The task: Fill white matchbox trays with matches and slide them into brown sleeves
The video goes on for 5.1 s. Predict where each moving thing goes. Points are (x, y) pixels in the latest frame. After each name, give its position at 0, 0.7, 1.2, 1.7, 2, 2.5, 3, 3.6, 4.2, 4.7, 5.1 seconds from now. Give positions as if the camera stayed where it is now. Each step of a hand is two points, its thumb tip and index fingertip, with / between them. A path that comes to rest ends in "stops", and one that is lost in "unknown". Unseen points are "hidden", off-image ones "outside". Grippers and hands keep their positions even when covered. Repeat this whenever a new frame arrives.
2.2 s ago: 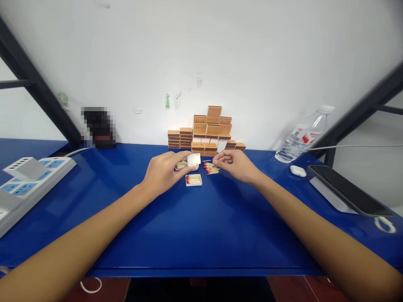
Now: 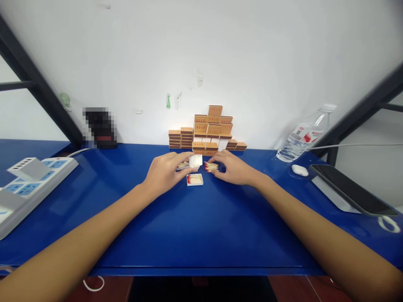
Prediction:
white matchbox tray: (196, 160) (197, 167) (196, 168) (197, 168) (197, 167) (196, 160) (201, 164) (248, 160) (252, 159) stops
white matchbox tray: (183, 166) (183, 166) (183, 166) (183, 166) (183, 166) (183, 166) (183, 166) (183, 166) (197, 155) (207, 157) (216, 153)
left hand: (197, 170)/(192, 154) (201, 177)/(200, 164) (200, 177)/(199, 163) (200, 177)/(198, 163) (200, 177)/(198, 164) (196, 170)/(192, 154) (201, 173)/(197, 158) (188, 166)/(185, 155) (189, 167)/(188, 156) (204, 164)/(203, 156) (212, 157)/(208, 157)
right hand: (213, 171)/(208, 165) (201, 177)/(203, 173) (201, 176)/(204, 175) (200, 176)/(205, 175) (200, 176)/(202, 175) (216, 161)/(218, 162) (205, 174)/(200, 160) (239, 157)/(241, 154) (199, 165)/(199, 159) (211, 159)/(208, 157) (216, 151)/(217, 156)

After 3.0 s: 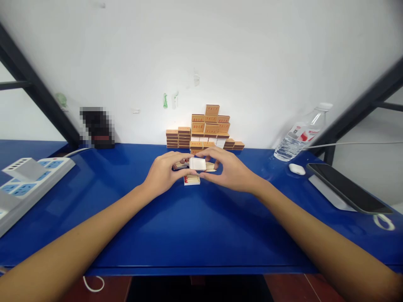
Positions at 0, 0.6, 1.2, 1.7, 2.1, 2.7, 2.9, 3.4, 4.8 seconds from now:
white matchbox tray: (198, 164) (246, 160) (251, 159) stops
white matchbox tray: (181, 166) (181, 166) (194, 155) (202, 156) (212, 152) (212, 155) (212, 156) (213, 156) (217, 155)
left hand: (197, 172)/(194, 157) (185, 165)/(182, 155) (186, 167)/(185, 155) (201, 163)/(200, 156) (209, 156)/(205, 156) (205, 153)/(204, 158) (203, 155)/(205, 154) (204, 157)/(205, 155) (205, 152)/(208, 147)
right hand: (202, 174)/(197, 159) (237, 156)/(238, 153) (196, 164)/(196, 158) (208, 158)/(205, 156) (213, 150)/(214, 155) (212, 152)/(212, 154) (211, 154)/(212, 154) (213, 158)/(213, 156) (218, 150)/(217, 151)

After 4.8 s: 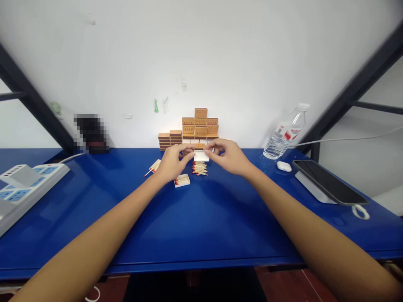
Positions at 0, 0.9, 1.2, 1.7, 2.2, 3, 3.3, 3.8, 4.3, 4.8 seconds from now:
white matchbox tray: (201, 156) (238, 159) stops
white matchbox tray: (182, 180) (182, 179) (186, 173) (202, 156) (199, 155) (200, 154) (225, 146) (241, 158) hidden hidden
white matchbox tray: (171, 165) (171, 165) (171, 165) (171, 165) (171, 165) (171, 165) (171, 165) (171, 166) (173, 164) (196, 160)
left hand: (194, 154)/(198, 149) (179, 189)/(178, 179) (179, 179)/(181, 174) (198, 155)/(198, 153) (193, 158)/(194, 155) (194, 156)/(195, 153) (175, 156)/(172, 152) (169, 169)/(165, 166) (170, 168)/(168, 166) (193, 166)/(193, 161)
right hand: (207, 152)/(206, 152) (197, 175)/(196, 169) (192, 181)/(190, 173) (202, 152)/(204, 155) (200, 158)/(202, 156) (206, 155)/(204, 152) (228, 144)/(230, 145) (243, 157)/(246, 158) (211, 156)/(213, 160) (199, 156)/(199, 161)

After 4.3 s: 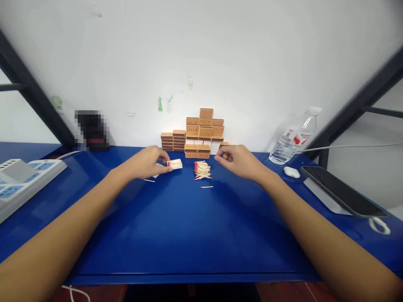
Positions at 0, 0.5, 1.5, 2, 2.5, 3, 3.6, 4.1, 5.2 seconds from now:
white matchbox tray: (175, 164) (201, 162) (218, 159) (218, 159) (217, 158) (225, 148) (246, 161) hidden hidden
left hand: (171, 169)/(169, 167) (197, 168)/(196, 162) (210, 162)/(211, 159) (208, 162)/(213, 156) (209, 162)/(214, 157) (213, 153)/(215, 149) (165, 159)/(163, 158) (190, 186)/(189, 183) (194, 179)/(193, 174)
right hand: (216, 158)/(217, 162) (203, 157)/(202, 163) (216, 163)/(218, 161) (222, 163)/(221, 161) (223, 159)/(221, 159) (229, 151)/(227, 148) (248, 161)/(249, 160) (222, 181)/(225, 181) (218, 172)/(219, 167)

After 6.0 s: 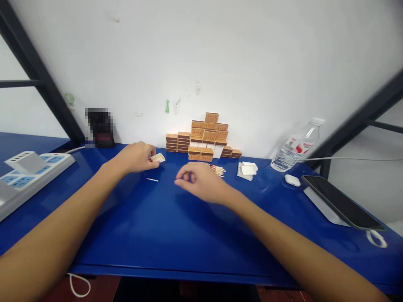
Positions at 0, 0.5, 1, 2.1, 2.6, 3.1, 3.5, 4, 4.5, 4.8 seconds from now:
white matchbox tray: (157, 159) (166, 154) (186, 165) (222, 158) (220, 161) (219, 160) (219, 161) (221, 159) (220, 160) (222, 157)
red-tipped match: (152, 180) (175, 176) (204, 163) hidden hidden hidden hidden hidden hidden hidden
left hand: (157, 164)/(152, 162) (166, 158)/(166, 151) (184, 172)/(186, 158) (223, 164)/(220, 154) (216, 161)/(216, 157) (213, 161)/(215, 160) (212, 162)/(215, 160) (212, 161)/(215, 159) (214, 161)/(216, 159) (216, 154)/(218, 149)
right hand: (179, 178)/(180, 179) (183, 174)/(184, 178) (213, 165)/(213, 168) (222, 151)/(223, 155) (220, 157)/(223, 162) (221, 161)/(223, 162) (224, 164)/(223, 165) (224, 162)/(222, 162) (225, 163)/(222, 164) (227, 157)/(224, 157)

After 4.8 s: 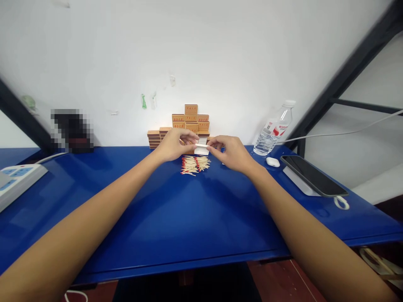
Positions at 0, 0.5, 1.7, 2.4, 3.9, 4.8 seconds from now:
white matchbox tray: hidden (228, 163) (253, 168) (240, 162) stops
white matchbox tray: (201, 149) (227, 147) hidden (251, 158) stops
stack of brown matchboxes: (165, 132) (165, 132) (165, 132) (165, 132) (162, 136) (178, 181)
left hand: (198, 147)/(199, 142) (196, 135)/(196, 133) (178, 121)/(178, 123) (162, 164)/(163, 164) (144, 151)/(143, 145) (171, 163)/(170, 162)
right hand: (208, 148)/(206, 149) (231, 143)/(232, 145) (236, 161)/(245, 156) (193, 149)/(193, 146) (165, 135)/(159, 132) (181, 196)/(179, 175)

